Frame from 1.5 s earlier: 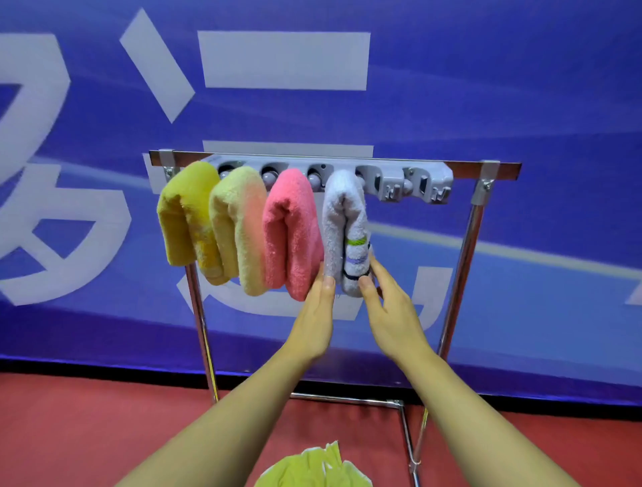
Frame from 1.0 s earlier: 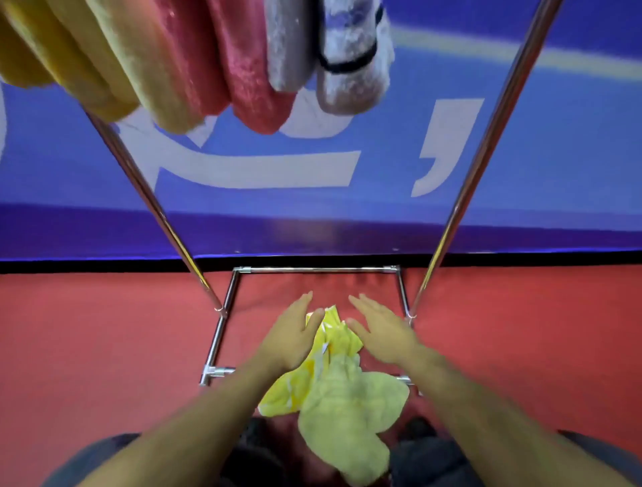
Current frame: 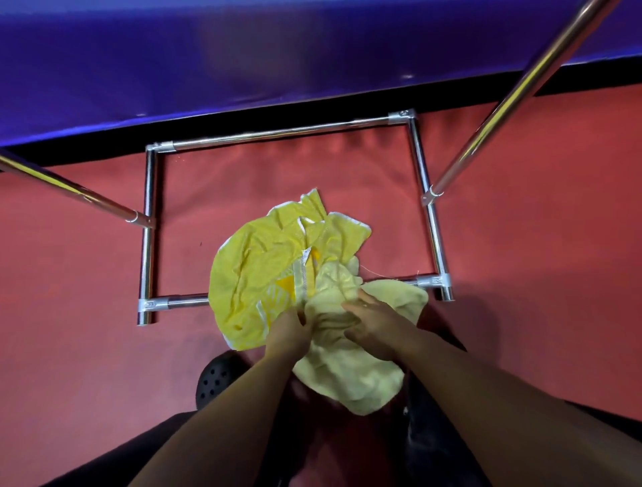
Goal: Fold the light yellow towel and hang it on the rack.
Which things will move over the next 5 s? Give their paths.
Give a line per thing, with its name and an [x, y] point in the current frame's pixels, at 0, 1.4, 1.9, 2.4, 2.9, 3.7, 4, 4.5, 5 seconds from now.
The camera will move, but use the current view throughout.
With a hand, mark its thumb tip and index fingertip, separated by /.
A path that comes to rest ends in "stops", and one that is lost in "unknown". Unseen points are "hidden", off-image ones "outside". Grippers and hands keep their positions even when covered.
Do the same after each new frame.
right hand: [344, 331]/[342, 299] [376, 288]/[379, 225] unknown

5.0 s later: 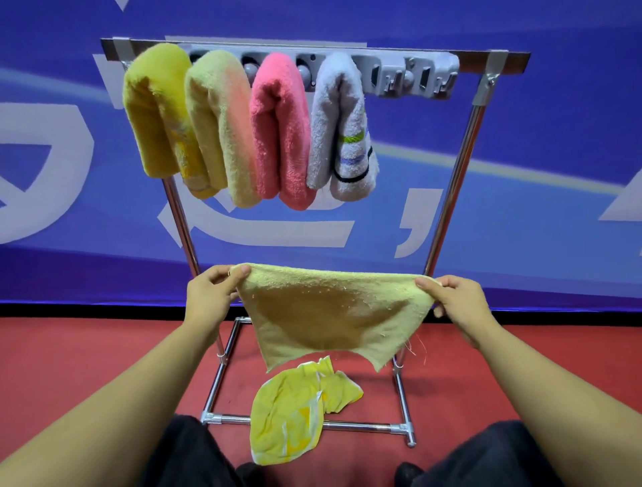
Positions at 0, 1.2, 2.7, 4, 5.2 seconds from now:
light yellow towel: [331, 311] [332, 334] [340, 350] [351, 334] [354, 337]
left hand: [246, 267]/[245, 272] [283, 286]/[282, 290] [320, 283]/[340, 291] [330, 325]/[318, 331] [320, 304]/[322, 307]
right hand: [417, 281]/[428, 293] [377, 290]/[379, 295] [339, 295]/[341, 291] [370, 279]/[366, 280] [389, 279]/[385, 280]

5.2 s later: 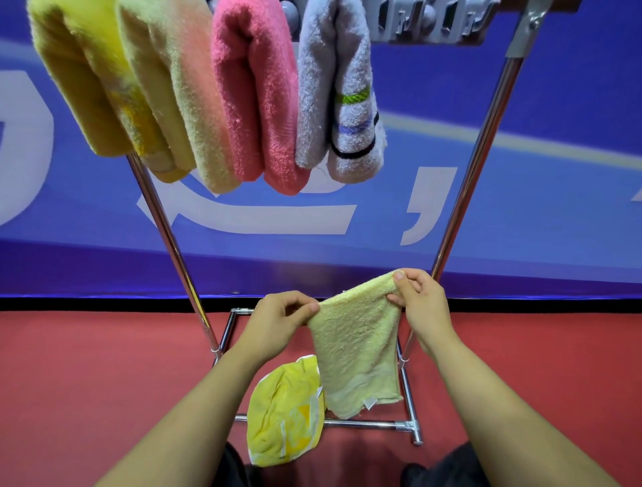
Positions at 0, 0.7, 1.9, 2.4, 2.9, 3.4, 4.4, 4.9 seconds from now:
light yellow towel: [357, 343] [364, 353] [343, 370] [337, 355] [341, 347] [336, 344] [326, 323] [330, 303]
left hand: [317, 306]/[320, 309] [338, 354]/[354, 319] [317, 327]/[328, 323] [319, 315]/[317, 299] [333, 300]/[318, 291] [348, 297]/[350, 284] [333, 264]/[334, 257] [336, 233]/[336, 226]
right hand: [397, 274]/[393, 275] [385, 286]/[381, 290] [332, 340]/[333, 326] [342, 315]/[344, 310] [359, 291]/[358, 284] [354, 282]/[350, 271] [313, 364]/[325, 362] [324, 383]/[325, 367]

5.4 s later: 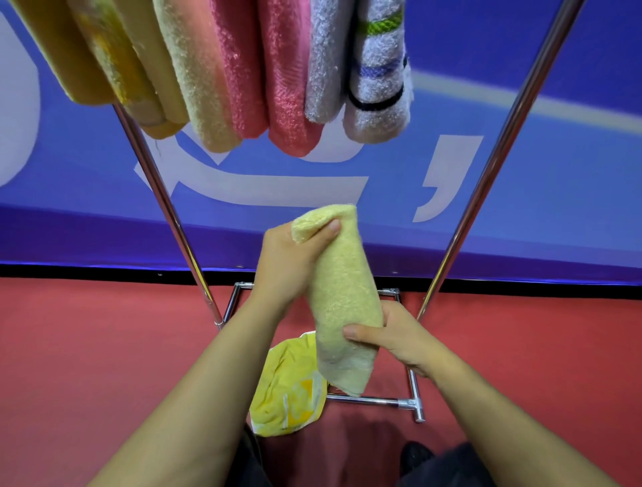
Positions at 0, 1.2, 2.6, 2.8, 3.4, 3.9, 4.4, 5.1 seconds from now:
light yellow towel: [342, 296] [379, 331] [353, 322] [355, 348] [376, 323] [367, 342] [336, 292] [361, 280]
left hand: [335, 224]/[336, 220] [361, 259]/[396, 278] [375, 290]/[365, 305] [384, 323]/[379, 331] [380, 356]/[381, 327] [392, 343]/[392, 316] [340, 285]/[339, 269] [367, 267]/[378, 260]
right hand: [344, 330]/[342, 317] [403, 266]/[394, 240] [396, 258]/[396, 253] [360, 301]/[361, 290] [392, 261]/[394, 266] [368, 284]/[372, 284] [365, 278]/[360, 274] [369, 262]/[360, 260]

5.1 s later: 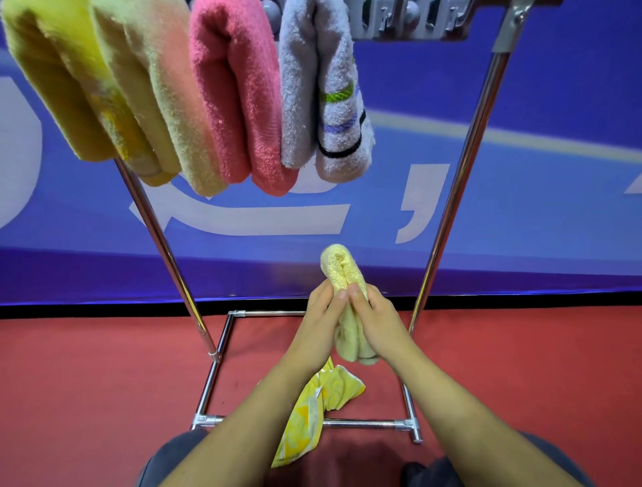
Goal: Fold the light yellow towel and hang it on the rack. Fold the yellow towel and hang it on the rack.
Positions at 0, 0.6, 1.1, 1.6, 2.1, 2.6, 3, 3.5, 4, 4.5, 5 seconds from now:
light yellow towel: [347, 301] [344, 297] [388, 237] [422, 66] [403, 62] [386, 91] [390, 98] stops
bright yellow towel with white trim: [309, 410] [309, 410] [309, 410] [309, 410] [309, 410] [309, 410] [309, 410] [309, 410] [309, 410] [289, 367] [285, 355]
left hand: [347, 289]/[357, 282] [326, 280]/[340, 292] [354, 219]/[371, 229] outside/[399, 29] outside/[366, 34] [400, 74]/[392, 78] [368, 147]/[374, 127] [297, 345]/[287, 329] [268, 411]/[254, 409] [262, 429]/[257, 444] [263, 369]/[263, 371]
right hand: [349, 285]/[341, 283] [353, 285]/[346, 297] [430, 217]/[416, 207] outside outside/[444, 22] [408, 100]/[395, 92] [415, 155]/[420, 125] [334, 342]/[339, 319] [313, 410]/[315, 395] [303, 414]/[309, 408] [317, 427]/[325, 400]

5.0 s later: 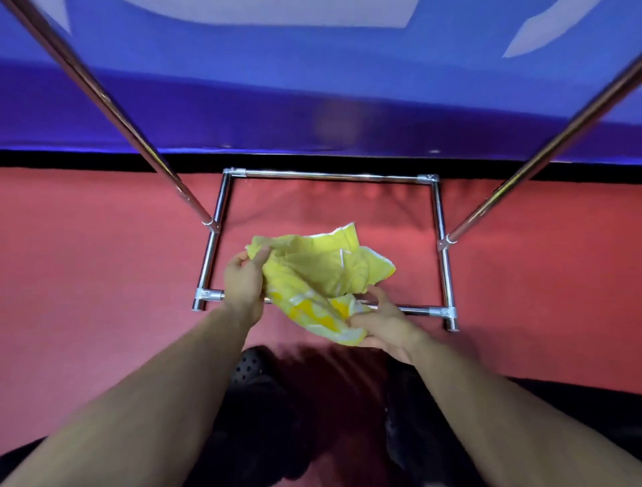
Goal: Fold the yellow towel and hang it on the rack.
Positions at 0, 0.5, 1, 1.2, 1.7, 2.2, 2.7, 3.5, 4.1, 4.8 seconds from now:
bright yellow towel with white trim: [316, 279] [485, 424] hidden hidden hidden hidden hidden hidden hidden hidden
left hand: [271, 250]/[272, 253] [414, 114]/[432, 162] unknown
right hand: [346, 326]/[356, 290] [464, 213]/[386, 238] [602, 117]/[588, 41] outside outside/[515, 226] outside/[458, 244] [628, 123]/[501, 169] [628, 174]/[616, 90] outside outside

